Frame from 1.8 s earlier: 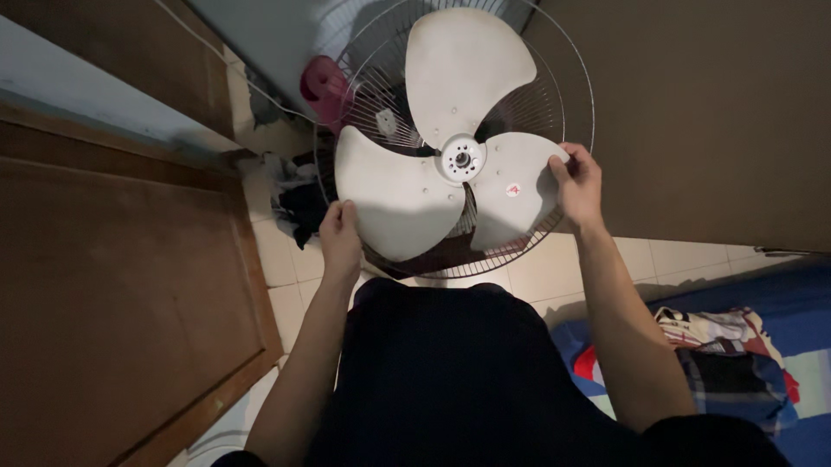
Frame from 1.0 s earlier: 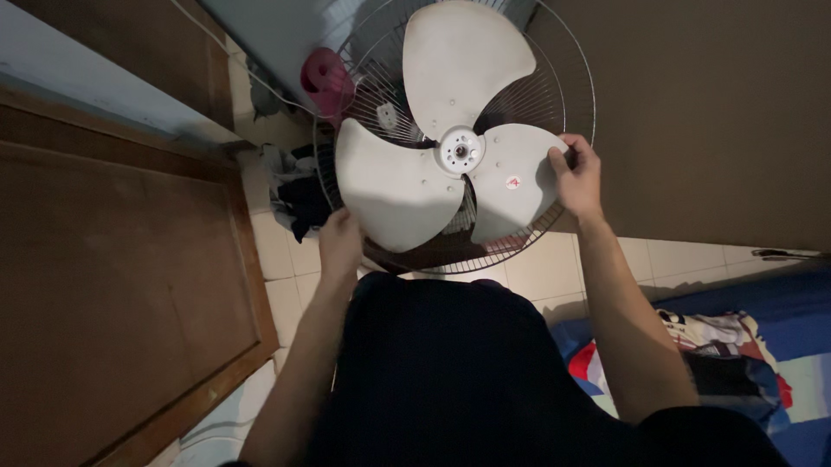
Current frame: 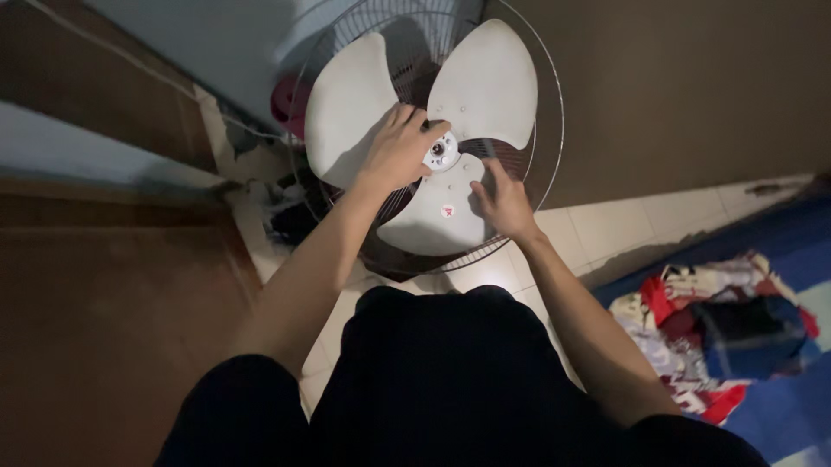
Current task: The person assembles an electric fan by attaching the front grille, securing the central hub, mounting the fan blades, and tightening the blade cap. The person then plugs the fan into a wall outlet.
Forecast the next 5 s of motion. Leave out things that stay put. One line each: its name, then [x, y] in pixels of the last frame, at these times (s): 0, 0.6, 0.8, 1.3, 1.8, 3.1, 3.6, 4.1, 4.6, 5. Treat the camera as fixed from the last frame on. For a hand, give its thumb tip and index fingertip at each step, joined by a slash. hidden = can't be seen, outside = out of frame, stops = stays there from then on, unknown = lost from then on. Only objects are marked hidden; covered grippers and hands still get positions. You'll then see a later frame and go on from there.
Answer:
white three-blade fan propeller: [438, 149] [442, 106] [442, 106] [442, 106] [442, 106] [442, 106] [442, 106] [426, 162] [433, 169] [432, 168]
round pale blue-grey blade cap: hidden hidden hidden outside outside outside [392, 319] [441, 244] [454, 227] [430, 205]
left hand: [427, 172]/[445, 124] [447, 232]/[443, 224] [426, 343]/[420, 334] outside outside [367, 437]/[366, 427] [318, 236]/[325, 241] [344, 189]/[353, 190] [355, 144]/[354, 156] [366, 112]/[362, 121]
right hand: [472, 186]/[481, 161] [487, 314]/[495, 309] [436, 420]/[437, 414] outside outside outside [394, 350]/[379, 322] [450, 258]/[443, 245] [441, 244]/[457, 221] [406, 216]/[441, 189]

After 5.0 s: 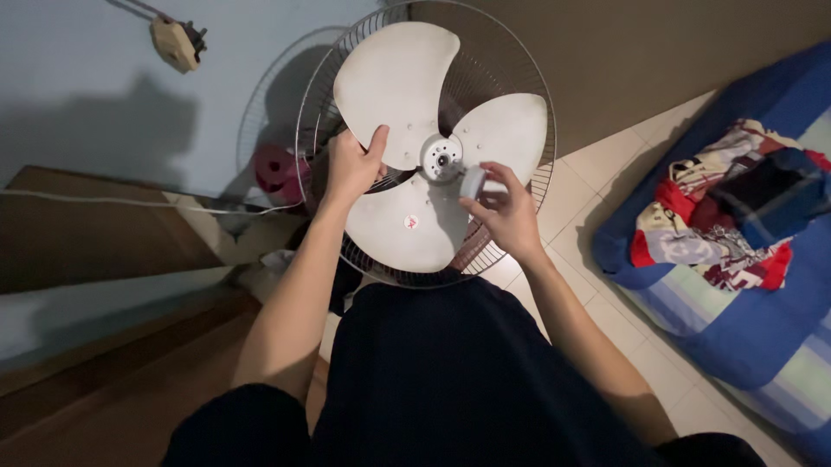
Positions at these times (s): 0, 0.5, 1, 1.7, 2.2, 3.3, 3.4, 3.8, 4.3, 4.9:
white three-blade fan propeller: [441, 158] [439, 157] [438, 153] [438, 155] [438, 156] [435, 160] [434, 159] [417, 175] [414, 187] [409, 174]
round pale blue-grey blade cap: [474, 184] [443, 155] [438, 148] [439, 151] [436, 153] [435, 164] [435, 163] [419, 174] [427, 188] [425, 177]
left hand: [388, 130]/[384, 140] [382, 124]/[382, 135] [383, 121]/[382, 135] [385, 119]/[384, 132] [389, 117]/[385, 135] [400, 110]/[393, 120] [399, 109]/[392, 119] [393, 154]/[358, 123] [418, 205]/[439, 178] [422, 201]/[438, 176]
right hand: [462, 202]/[481, 164] [438, 175]/[450, 136] [424, 165]/[452, 117] [427, 158]/[461, 140] [442, 170]/[444, 129] [428, 187]/[441, 140] [433, 187]/[453, 143] [513, 207]/[534, 188] [482, 176]/[484, 165] [480, 182]/[484, 172]

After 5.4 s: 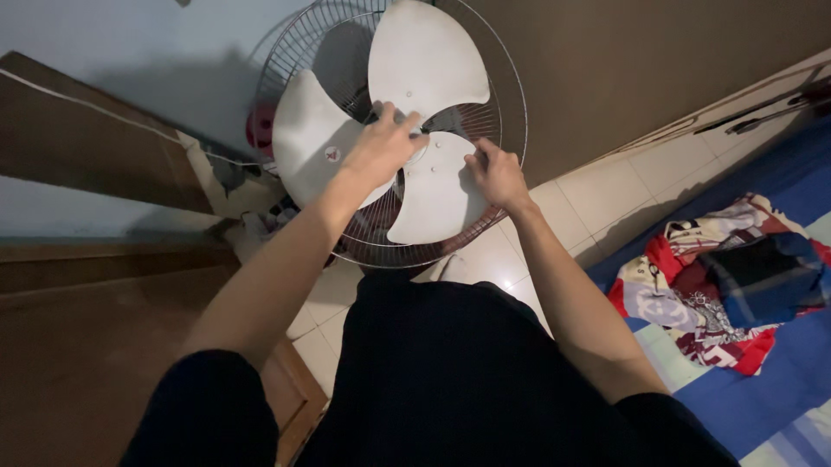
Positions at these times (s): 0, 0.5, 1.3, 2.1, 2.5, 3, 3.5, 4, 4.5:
white three-blade fan propeller: [412, 140] [415, 138] [423, 135] [425, 131] [427, 129] [408, 115] [402, 120] stops
round pale blue-grey blade cap: [414, 139] [419, 138] [425, 136] [428, 131] [420, 126] [414, 119] [409, 123] [402, 122] [401, 121]
left hand: [410, 153]/[424, 136] [410, 144]/[434, 132] [421, 149]/[430, 122] [434, 148]/[428, 106] [370, 149]/[357, 158] [343, 94]/[349, 97] [344, 84]/[349, 85] [345, 87]/[348, 92] [343, 89]/[348, 92]
right hand: [468, 158]/[474, 149] [471, 160]/[482, 157] [475, 165]/[486, 162] [458, 188]/[469, 192] [447, 182]/[470, 178] [394, 137]/[422, 102] [398, 140]/[416, 104] [398, 147]/[408, 100] [393, 147]/[414, 105]

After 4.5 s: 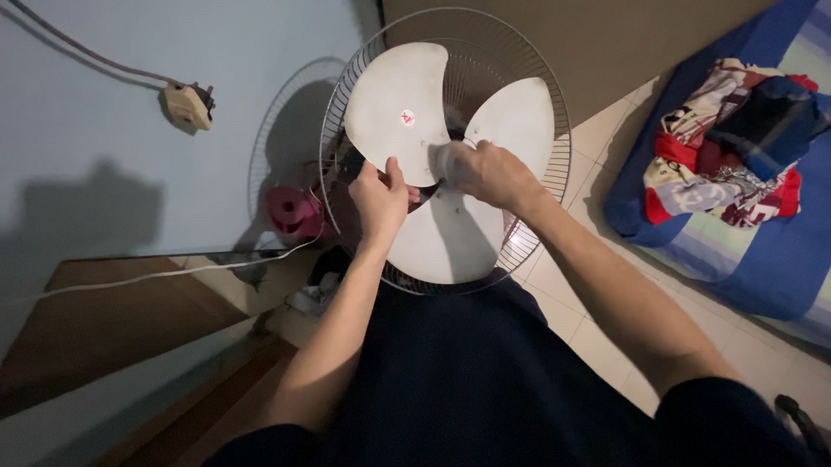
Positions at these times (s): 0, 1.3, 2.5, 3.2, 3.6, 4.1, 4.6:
white three-blade fan propeller: [451, 163] [448, 159] [449, 167] [426, 186] stops
round pale blue-grey blade cap: [453, 162] [455, 157] [456, 169] [425, 183] stops
left hand: [397, 158]/[398, 159] [402, 118]/[398, 129] [405, 128]/[400, 127] [501, 336]/[506, 333] [502, 299]/[493, 286] [484, 251]/[477, 248] [517, 279]/[518, 275]
right hand: [454, 187]/[458, 144] [442, 181]/[466, 140] [439, 184]/[475, 150] [588, 284]/[580, 288] [606, 320]/[597, 322] [629, 330]/[622, 334] [608, 273]/[590, 280]

